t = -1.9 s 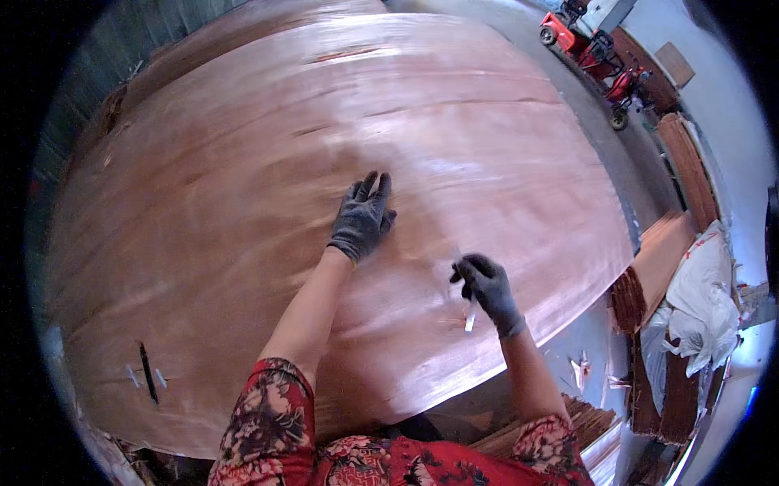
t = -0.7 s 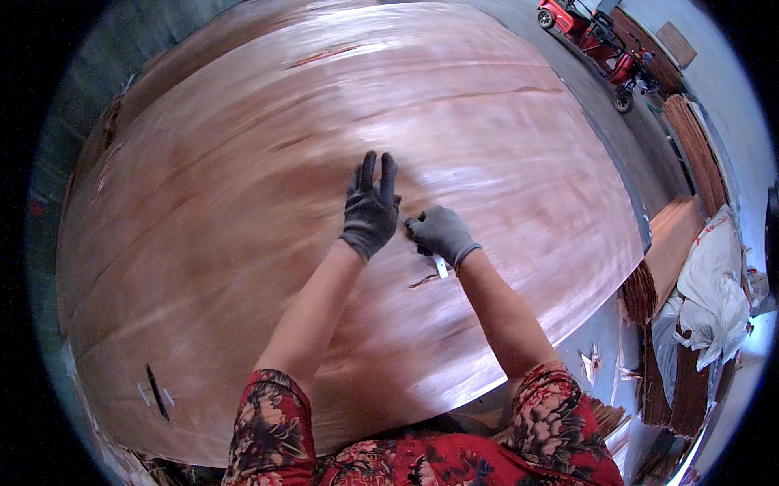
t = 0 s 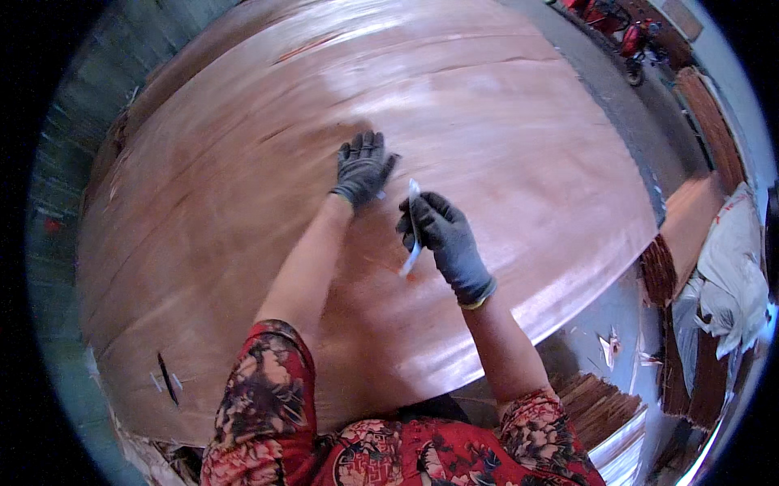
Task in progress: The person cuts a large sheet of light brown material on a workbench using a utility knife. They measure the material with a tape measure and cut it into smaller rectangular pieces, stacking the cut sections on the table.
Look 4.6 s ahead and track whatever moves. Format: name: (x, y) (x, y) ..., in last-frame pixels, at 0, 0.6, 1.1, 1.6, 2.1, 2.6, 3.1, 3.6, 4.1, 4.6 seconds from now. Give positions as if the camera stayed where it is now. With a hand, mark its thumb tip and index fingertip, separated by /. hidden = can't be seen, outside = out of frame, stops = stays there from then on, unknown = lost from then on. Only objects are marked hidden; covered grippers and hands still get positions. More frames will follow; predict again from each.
white paper tape strip: (415, 233) (284, 401) (215, 449) (216, 423) (202, 479) outside outside outside outside (124, 441)
black utility knife: (168, 378) (168, 378) (168, 378) (168, 378) (168, 378) (168, 377) (162, 344) (147, 382) (146, 381) (123, 396)
left hand: (393, 160)/(377, 136) (261, 389)/(302, 341) (232, 436)/(221, 390) (260, 463)/(228, 444) (208, 480)/(204, 471) outside outside outside outside (125, 444)/(124, 440)
right hand: (421, 202)/(405, 207) (274, 384)/(265, 370) (190, 429)/(188, 424) (185, 389)/(181, 391) outside/(204, 482) (177, 396)/(174, 392) (159, 358)/(157, 346) (148, 393)/(147, 386) (148, 390)/(144, 380) (123, 400)/(124, 399)

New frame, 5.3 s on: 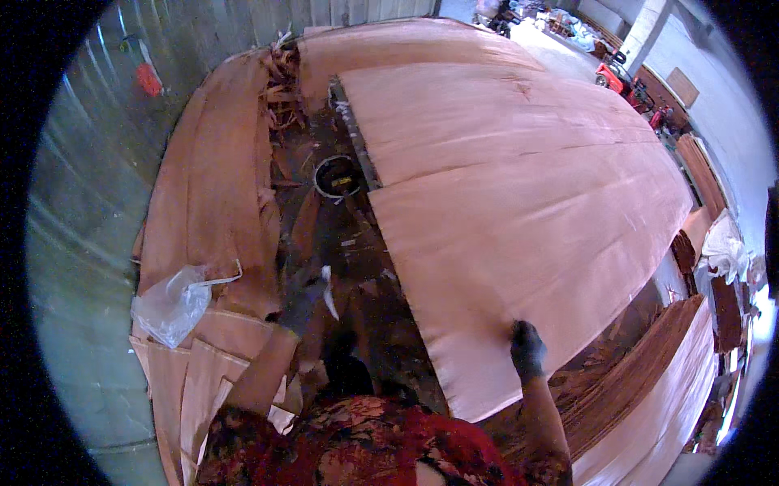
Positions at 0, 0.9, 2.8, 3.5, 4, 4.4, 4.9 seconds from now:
white paper tape strip: (329, 293) (374, 194) hidden hidden hidden hidden (359, 198)
black utility knife: (517, 327) (470, 447) outside outside hidden hidden hidden
long thin bamboo stick: hidden hidden outside (611, 485) (586, 474) (628, 375) (595, 279)
left hand: (322, 281)/(317, 259) (373, 186)/(358, 168) (424, 446)/(463, 426) (374, 415)/(392, 388) (354, 372)/(356, 341) (352, 347)/(351, 317) (378, 241)/(371, 232)
right hand: (517, 331)/(518, 325) (461, 446)/(471, 441) outside outside outside (526, 449)/(523, 451) (495, 428)/(486, 432)

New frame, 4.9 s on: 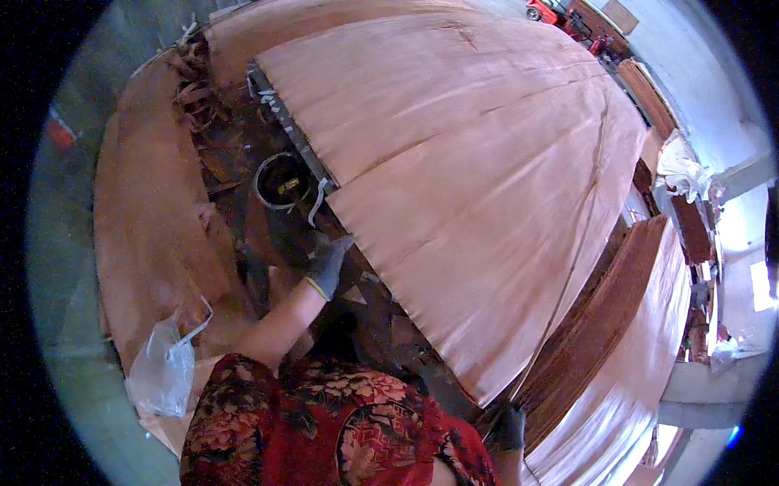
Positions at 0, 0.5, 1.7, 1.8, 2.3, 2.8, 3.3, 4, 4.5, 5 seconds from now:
long thin bamboo stick: (582, 237) (575, 283) (546, 284) (547, 270) (566, 263) (438, 382) (444, 403) (484, 469) outside hidden
large veneer sheet with tape patches: (511, 182) (525, 189) (526, 224) (523, 211) (576, 225) (585, 270) (588, 274) (608, 315) (638, 382) (645, 397)
left hand: (350, 239)/(338, 227) (379, 222)/(372, 217) (361, 208)/(354, 203) (358, 212)/(352, 206) (440, 291)/(463, 265) (527, 388)/(549, 379) (498, 401)/(517, 391) (545, 393)/(551, 372) (580, 441)/(591, 414) (539, 387)/(541, 388)
right hand: (514, 394)/(507, 399) (491, 425)/(487, 427) (460, 400)/(480, 398) (442, 408)/(452, 408) (434, 411)/(432, 408) (422, 404)/(416, 402) (431, 411)/(447, 409) (490, 428)/(502, 424) (546, 476)/(550, 468) outside

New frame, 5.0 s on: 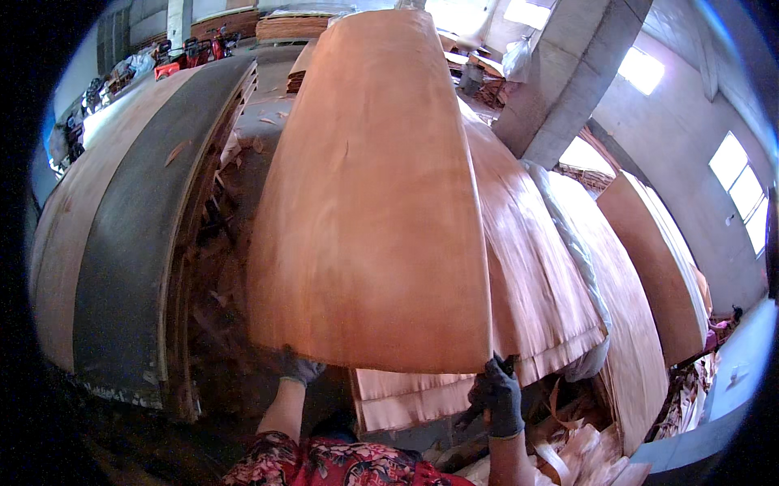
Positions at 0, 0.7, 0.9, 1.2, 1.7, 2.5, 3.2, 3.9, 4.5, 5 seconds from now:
large veneer sheet with tape patches: (371, 194) (481, 196) (484, 207) (497, 213) (484, 213) (449, 240) (453, 280) (459, 300) (470, 239) (424, 217)
left hand: (282, 334)/(299, 328) (353, 315)/(345, 308) (379, 324)/(369, 317) (411, 329)/(399, 327) (373, 358)/(375, 347) (384, 369)/(388, 359) (407, 367)/(413, 376) (396, 383)/(401, 388) (462, 370)/(440, 358) (465, 364)/(439, 355)
right hand: (489, 363)/(483, 358) (548, 334)/(551, 322) (555, 334)/(559, 323) (559, 334)/(563, 323) (573, 327)/(574, 318) (580, 320)/(581, 312) (587, 322)/(587, 314) (577, 332)/(578, 325) (570, 344)/(577, 336) (639, 370)/(637, 364)

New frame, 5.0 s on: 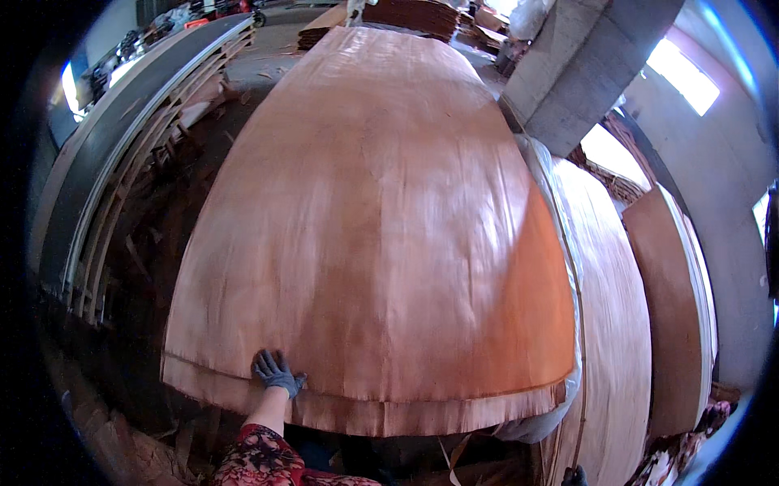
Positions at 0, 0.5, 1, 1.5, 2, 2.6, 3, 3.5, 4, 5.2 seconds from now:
black utility knife: hidden hidden (340, 386) (221, 332) (106, 326) (50, 295) (42, 292) hidden hidden hidden
long thin bamboo stick: (578, 304) (348, 190) (263, 168) (192, 196) (72, 202) hidden hidden hidden hidden hidden
left hand: (305, 377)/(276, 353) (278, 389)/(263, 361) (173, 425)/(166, 415) (160, 433)/(158, 427) (118, 443)/(116, 439) (113, 457)/(118, 460) unknown
right hand: (575, 474)/(580, 461) (399, 389)/(399, 391) (324, 353)/(328, 364) (209, 322)/(213, 335) (94, 282)/(98, 282) (43, 273)/(46, 276) unknown

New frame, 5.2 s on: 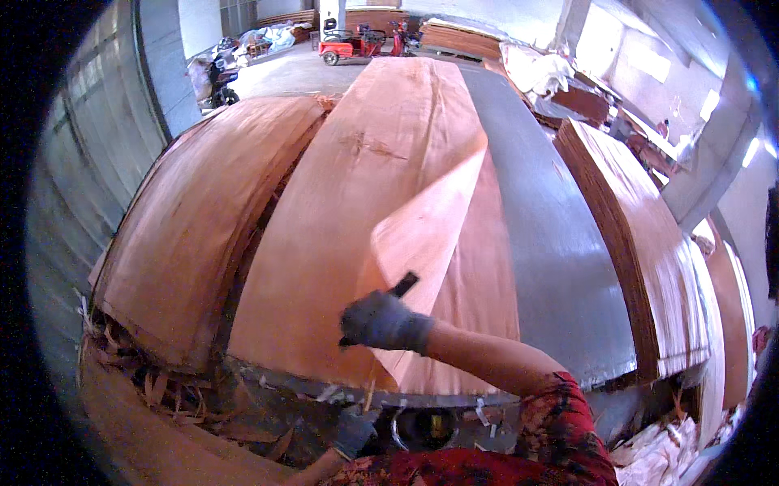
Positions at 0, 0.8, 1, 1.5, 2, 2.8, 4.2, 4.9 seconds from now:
black utility knife: (392, 295) (417, 275) (382, 324) (426, 240) (535, 316) (601, 365) (593, 369) hidden
long thin bamboo stick: (369, 395) (358, 387) (342, 386) hidden hidden hidden hidden hidden
large cracked veneer sheet: (383, 188) (364, 217) (346, 226) (371, 176) (381, 217) (416, 242) (409, 233) (415, 212)
left hand: (374, 418)/(376, 411) (358, 365)/(387, 400) (333, 343)/(380, 373) (220, 338)/(234, 312) (333, 372)/(341, 351) (376, 431)/(374, 417) (320, 349)/(286, 351) (297, 355)/(307, 347)
right hand: (347, 347)/(355, 332) (383, 281)/(404, 259) (368, 281)/(368, 284) (414, 186)/(411, 164) (586, 275)/(582, 265) (591, 364)/(591, 357) (586, 382)/(586, 355) (573, 399)/(584, 376)

